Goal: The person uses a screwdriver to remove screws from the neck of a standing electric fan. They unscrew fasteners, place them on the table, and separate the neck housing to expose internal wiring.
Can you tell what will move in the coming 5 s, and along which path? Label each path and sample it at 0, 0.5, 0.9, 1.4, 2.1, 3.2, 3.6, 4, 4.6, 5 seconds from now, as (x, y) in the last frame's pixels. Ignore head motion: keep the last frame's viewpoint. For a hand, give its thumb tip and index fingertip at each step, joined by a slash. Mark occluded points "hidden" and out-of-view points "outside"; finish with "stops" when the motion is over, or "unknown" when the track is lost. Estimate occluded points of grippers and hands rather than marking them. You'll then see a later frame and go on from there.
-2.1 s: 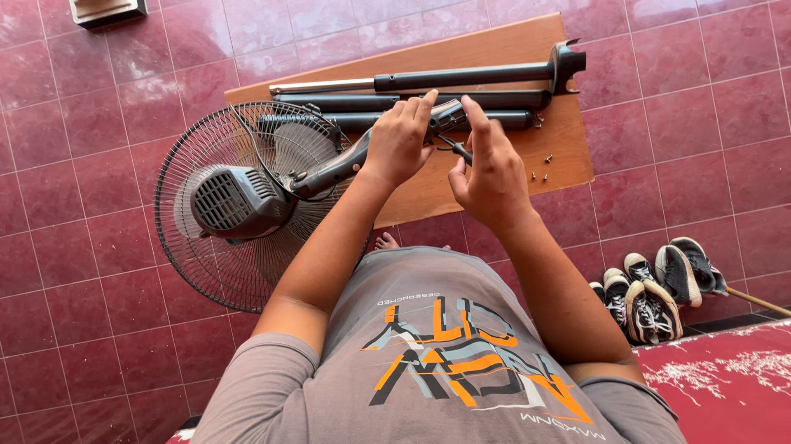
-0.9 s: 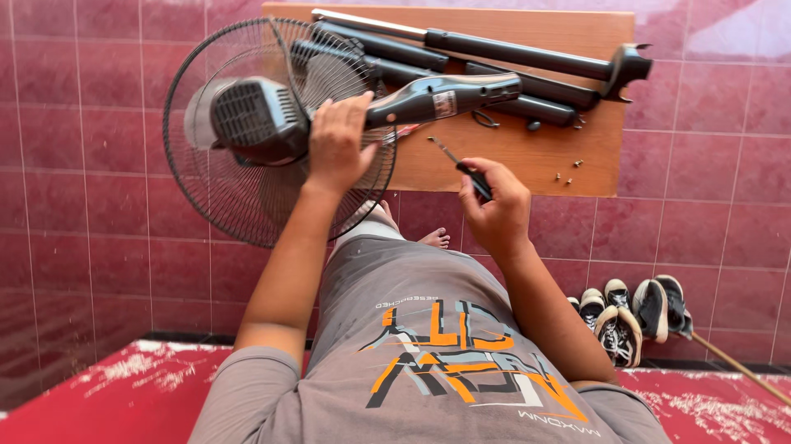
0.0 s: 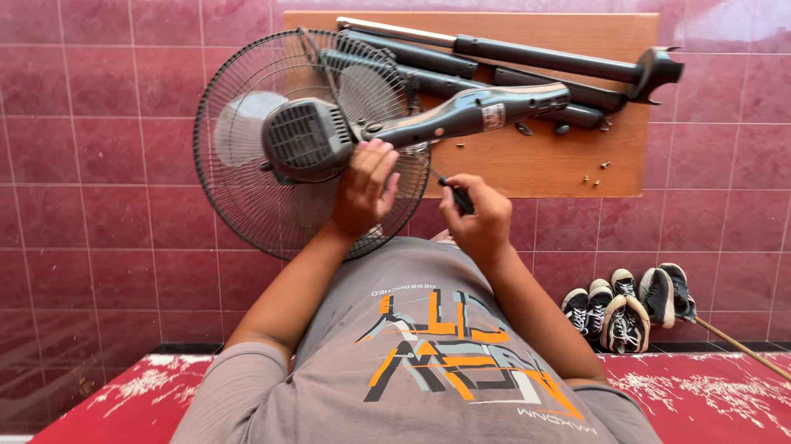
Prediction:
black-handled screwdriver: (450, 187) (447, 170) (434, 157) (423, 150) (409, 139) (412, 143) (418, 147) (415, 140) (418, 151) (416, 150)
left hand: (398, 172)/(396, 148) (403, 130)/(403, 117) (398, 132)/(399, 120) (402, 132)/(398, 120) (406, 138)/(396, 119) (409, 138)/(397, 120) (407, 135)/(398, 120) (408, 138)/(398, 120) (425, 128)/(420, 91) (425, 128)/(423, 95)
right hand: (447, 188)/(455, 180) (448, 171)/(453, 167) (432, 156)/(439, 155) (406, 160)/(416, 165) (415, 152)/(417, 142) (414, 152)/(422, 153) (407, 146)/(427, 146) (409, 163)/(433, 160) (399, 155)/(430, 158) (415, 166)/(426, 159)

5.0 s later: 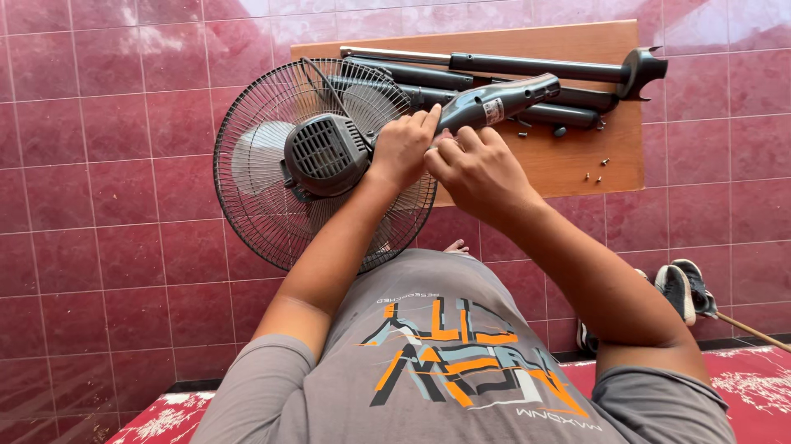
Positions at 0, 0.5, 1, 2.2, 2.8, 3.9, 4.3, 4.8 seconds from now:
left hand: (438, 136)/(434, 106) (426, 152)/(433, 140) (427, 144)/(425, 141) (423, 146)/(421, 133) (423, 145)/(420, 139) (405, 137)/(411, 129) stops
right hand: (437, 169)/(447, 161) (430, 166)/(452, 163) (437, 166)/(442, 152) (429, 172)/(419, 137) (421, 168)/(426, 141) (443, 156)/(448, 150) (436, 158)/(441, 152) (432, 154)/(435, 148)

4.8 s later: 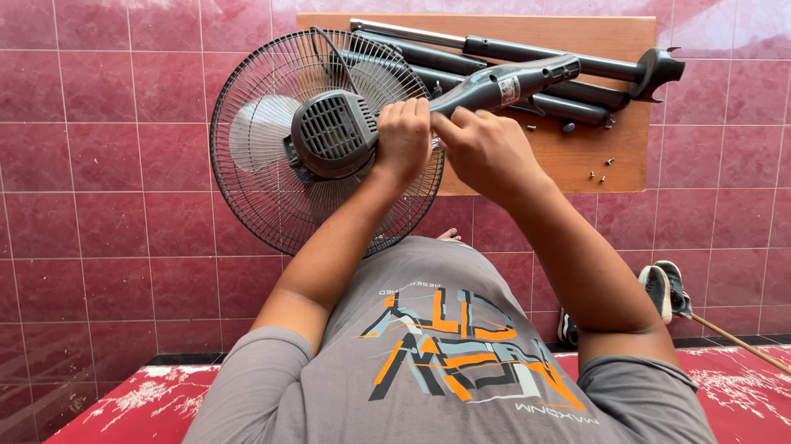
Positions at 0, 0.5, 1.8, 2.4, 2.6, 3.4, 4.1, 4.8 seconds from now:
left hand: (418, 119)/(423, 112) (430, 129)/(428, 106) (443, 137)/(442, 128) (441, 137)/(437, 133) (434, 138)/(431, 105) (426, 127)/(429, 102) (439, 130)/(435, 129) (432, 137)/(438, 128)
right hand: (446, 139)/(450, 134) (441, 143)/(453, 124) (453, 151)/(459, 142) (448, 163)/(452, 156) (450, 158)/(453, 157) (449, 147)/(456, 143) (441, 149)/(459, 151) (434, 155)/(457, 151)

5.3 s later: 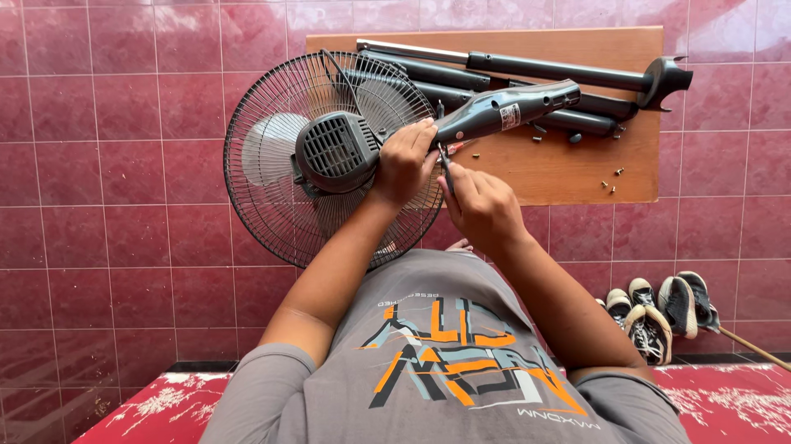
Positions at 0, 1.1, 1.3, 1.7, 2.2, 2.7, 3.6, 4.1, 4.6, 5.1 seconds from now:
black-handled screwdriver: (446, 170) (443, 158) hidden hidden hidden (447, 164) (448, 159) (451, 167) (449, 159) (450, 151)
left hand: (435, 151)/(433, 125) (437, 148)/(440, 142) (438, 145)/(436, 142) (443, 147)/(445, 140) (442, 155)/(445, 145) (441, 154)/(446, 145) (443, 150)/(444, 144) (440, 156)/(443, 146) (443, 156)/(435, 125) (437, 146)/(431, 119)
right hand: (441, 180)/(450, 164) (443, 167)/(452, 158) (441, 175)/(449, 152) (440, 180)/(429, 135) (438, 176)/(434, 126) (449, 163)/(452, 150) (447, 167)/(451, 153) (443, 165)/(453, 152) (447, 168)/(454, 145) (448, 160)/(455, 126)

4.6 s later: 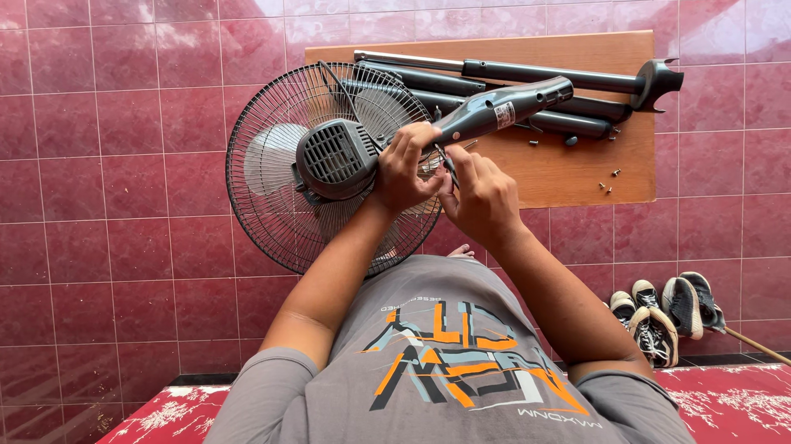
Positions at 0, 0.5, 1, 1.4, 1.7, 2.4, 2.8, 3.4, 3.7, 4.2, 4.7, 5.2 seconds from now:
dark grey electric fan head with neck: (352, 158) (351, 156) (350, 155) (351, 156) (349, 157) (334, 158) (335, 156) (339, 156) stops
black-handled screwdriver: (449, 165) (449, 157) (447, 160) (447, 157) (459, 165) (535, 123) (516, 114) (522, 119) (522, 122) (487, 161) (449, 175) (445, 165)
left hand: (442, 162)/(434, 132) (436, 153)/(430, 126) (432, 150)/(428, 126) (432, 151)/(429, 126) (433, 150)/(429, 125) (420, 147)/(420, 122) stops
right hand: (447, 174)/(453, 151) (448, 166)/(453, 133) (441, 167)/(451, 125) (444, 168)/(445, 128) (454, 162)/(459, 142) (462, 142)/(453, 107) (449, 139)/(441, 114) (452, 138)/(447, 113) (449, 145)/(452, 116) (485, 152)/(477, 150) (447, 176)/(447, 167) (438, 167)/(446, 163)

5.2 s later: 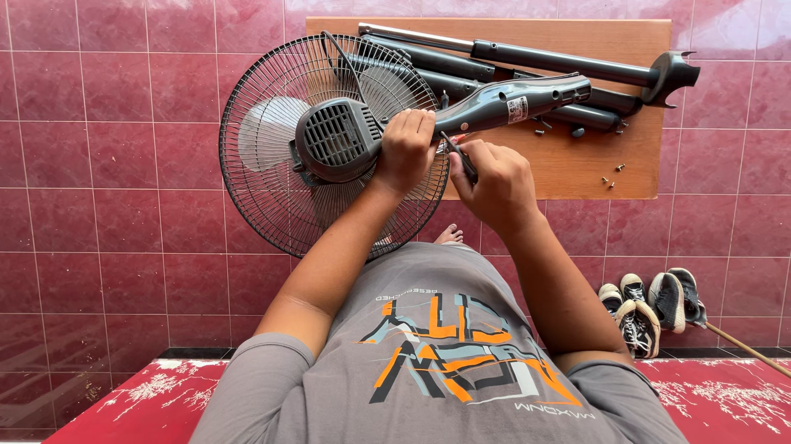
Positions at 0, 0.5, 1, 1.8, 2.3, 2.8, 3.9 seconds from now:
black-handled screwdriver: (461, 155) (455, 157) (447, 154) (452, 156) (446, 169) (450, 168) hidden
right hand: (453, 157)/(462, 153) (451, 160)/(461, 154) (447, 165)/(452, 164) (448, 162)/(463, 133) (440, 167)/(447, 155) (441, 171)/(447, 159) (454, 129)/(445, 110)

